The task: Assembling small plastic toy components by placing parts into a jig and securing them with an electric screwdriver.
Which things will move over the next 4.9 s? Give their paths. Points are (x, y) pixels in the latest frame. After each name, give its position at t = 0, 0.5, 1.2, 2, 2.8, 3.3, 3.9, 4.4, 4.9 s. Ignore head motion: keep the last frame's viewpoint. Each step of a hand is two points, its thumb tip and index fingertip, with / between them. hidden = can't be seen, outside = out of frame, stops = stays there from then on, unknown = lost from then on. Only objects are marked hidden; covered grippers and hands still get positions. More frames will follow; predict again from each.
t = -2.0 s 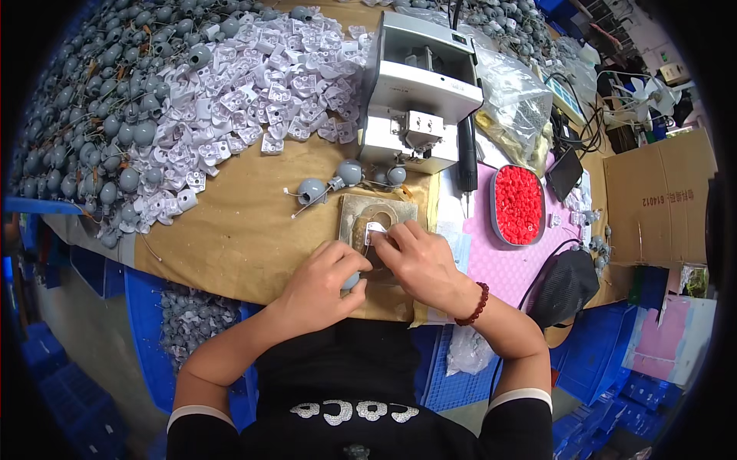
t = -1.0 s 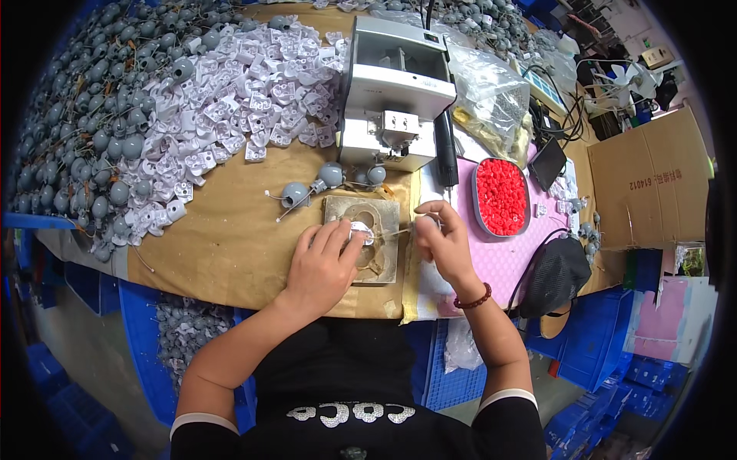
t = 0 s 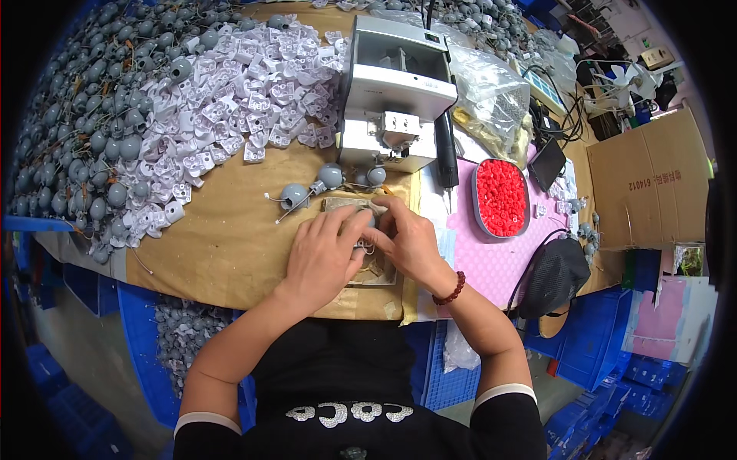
black electric screwdriver: (444, 147) (446, 145) (448, 60) (455, 151) (446, 199) (462, 174) (451, 153) stops
gray round toy body with cords: (367, 217) (364, 219) (366, 220) hidden hidden hidden (366, 232) (342, 266) hidden
left hand: (357, 251)/(361, 223) (356, 244)/(363, 222) (356, 245)/(359, 221) (356, 242)/(358, 222) (357, 240)/(355, 226) (356, 240)/(356, 224) (353, 250)/(358, 226) (320, 283)/(335, 262) (222, 257)/(224, 236)
right hand: (361, 233)/(376, 215) (430, 133)/(450, 115) (401, 63)/(427, 50) (358, 211)/(381, 170) (353, 232)/(390, 152) (372, 213)/(405, 149) (374, 225)/(373, 214) (401, 204)/(395, 197) (501, 209)/(499, 205)

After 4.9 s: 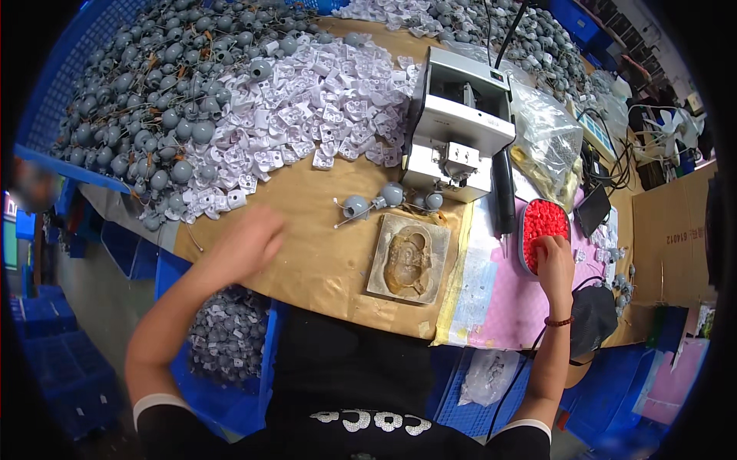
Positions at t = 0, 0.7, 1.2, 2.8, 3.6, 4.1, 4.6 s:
gray round toy body with cords: (355, 208) (355, 208) (355, 208) (314, 229) (369, 292) (418, 283) (460, 273)
white plastic plate: hidden (264, 148) (414, 257) (405, 256) (408, 252) stops
left hand: (276, 250)/(281, 231) (275, 166)/(267, 143) (410, 267)/(415, 248) (352, 261)/(316, 190) (375, 294)/(375, 277) (378, 280)/(391, 256) (390, 276)/(410, 254)
right hand: (543, 249)/(542, 245) (538, 249)/(538, 248) (539, 249)/(537, 246) (412, 271)/(410, 259) (417, 264)/(412, 255) (419, 285)/(413, 259) (450, 278)/(453, 259)

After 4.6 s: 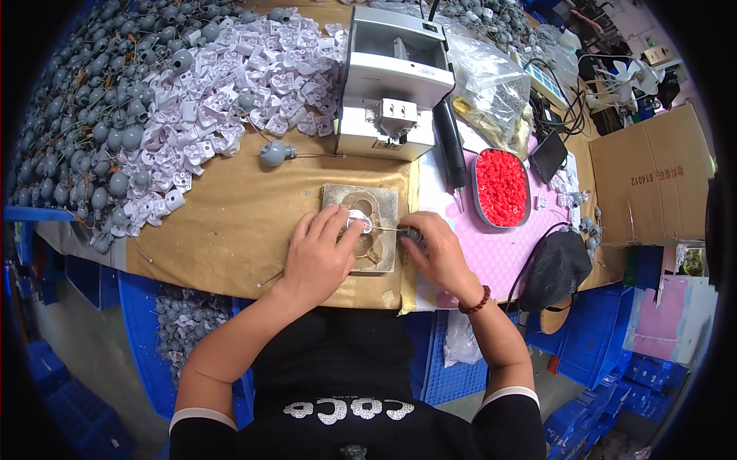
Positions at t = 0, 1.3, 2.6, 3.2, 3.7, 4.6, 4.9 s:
black electric screwdriver: (449, 143) (449, 143) (502, 59) (456, 128) (456, 180) (478, 128) (440, 140)
gray round toy body with cords: (416, 235) (367, 210) (366, 207) hidden hidden (366, 210) (366, 217)
left hand: (342, 249)/(358, 223) (342, 247)/(351, 231) (355, 231)/(358, 209) (354, 231)/(354, 212) (354, 231)/(356, 211) (354, 231)/(357, 203) (352, 237)/(357, 209)
right hand: (406, 241)/(406, 221) (361, 224)/(379, 214) (442, 56)/(470, 26) (372, 166)/(396, 102) (363, 210)/(380, 160) (463, 124)/(470, 113) (423, 179)/(425, 160)

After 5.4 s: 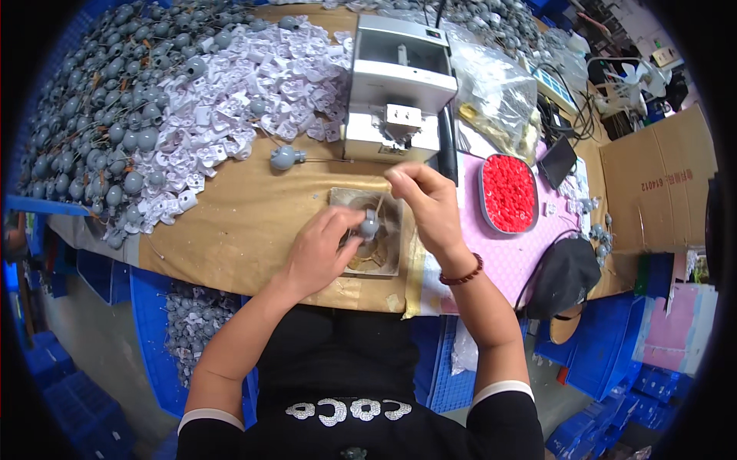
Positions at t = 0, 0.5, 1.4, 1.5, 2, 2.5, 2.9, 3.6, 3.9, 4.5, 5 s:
gray round toy body with cords: (284, 158) (284, 158) (284, 158) (284, 158) (284, 158) (332, 226) (336, 291) (330, 263) (330, 262) (383, 240) (422, 224)
white plastic plate: hidden hidden (251, 239) (281, 227) (361, 224) stops
left hand: (356, 241)/(360, 219) (215, 349)/(217, 332) (253, 249)/(249, 239) (282, 242)/(276, 229) (337, 212)/(324, 177) (298, 183)/(311, 181) (341, 268)/(355, 261) (338, 278)/(340, 270) (337, 276)/(341, 268) (331, 275)/(340, 259) (344, 254)/(363, 226)
right hand: (390, 178)/(386, 180) (506, 206)/(506, 199) (483, 204)/(482, 196) (458, 210)/(458, 201) (370, 239)/(370, 230) (391, 218)/(399, 178) (389, 251)/(384, 237) (381, 248)/(369, 229) (381, 244)/(369, 223) (377, 256)/(363, 232) (417, 242)/(412, 217)

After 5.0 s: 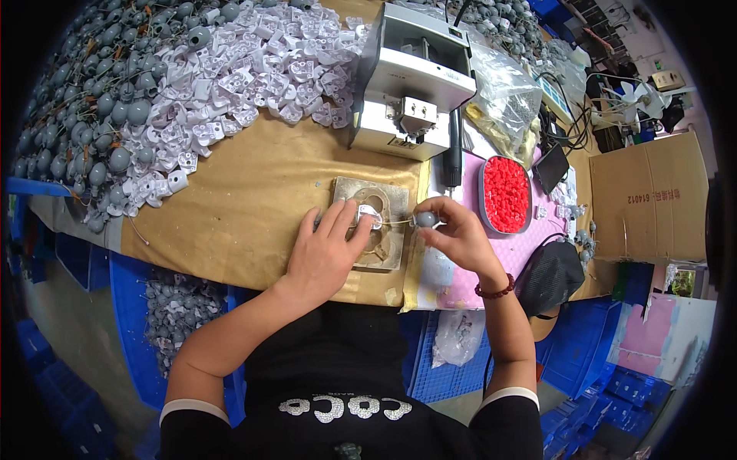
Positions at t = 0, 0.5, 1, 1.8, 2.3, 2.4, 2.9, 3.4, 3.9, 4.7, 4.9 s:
black electric screwdriver: (454, 148) (454, 148) (454, 148) (454, 148) (452, 146) (456, 145) (502, 55) (479, 131) (482, 183) (494, 129) (471, 127)
gray round toy body with cords: (425, 219) (409, 190) (367, 218) (374, 206) (377, 203) (377, 203) (375, 203) hidden hidden (379, 208) (376, 215)
white plastic plate: (370, 216) (367, 217) (365, 216) (362, 214) (379, 221) (379, 220) (376, 218) hidden hidden (374, 224) (374, 231)
left hand: (343, 245)/(366, 218) (350, 242)/(367, 220) (353, 245)/(359, 229) (351, 238)/(360, 220) (365, 226)/(371, 203) (367, 225)/(373, 202) (365, 227)/(370, 204) (364, 227)/(369, 200) (362, 224)/(367, 207) (364, 227)/(370, 202) (363, 232)/(370, 211)
right hand: (418, 237)/(414, 211) (402, 204)/(406, 196) (378, 243)/(357, 220) (375, 217)/(378, 193) (443, 133)/(461, 110) (443, 127)/(467, 108) (445, 48)/(475, 33) (390, 162)/(415, 136) (386, 202)/(417, 149) (484, 125)/(493, 116) (400, 196)/(401, 185)

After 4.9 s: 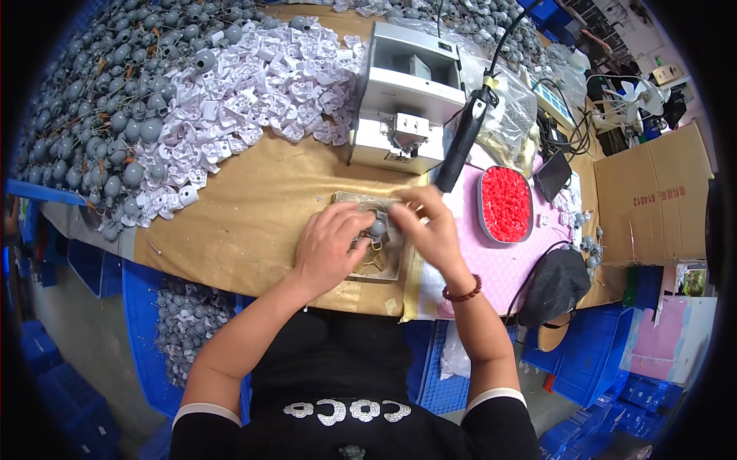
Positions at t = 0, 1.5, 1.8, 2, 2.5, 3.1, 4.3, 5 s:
bunch of white plastic plates: hidden (320, 75) (291, 96) (277, 128) (258, 128) stops
left hand: (363, 243)/(369, 223) (303, 213)/(313, 198) (316, 249)/(329, 238) (321, 252)/(335, 242) (322, 249)/(326, 242) (317, 248)/(321, 240) (144, 80)/(138, 71) (158, 30)/(169, 42)
right hand: (398, 208)/(398, 197) (335, 42)/(351, 54) (298, 64)/(306, 71) (284, 90)/(295, 86) (418, 84)/(431, 83) (310, 16)/(317, 17) (220, 18)/(230, 12) (157, 27)/(188, 28)

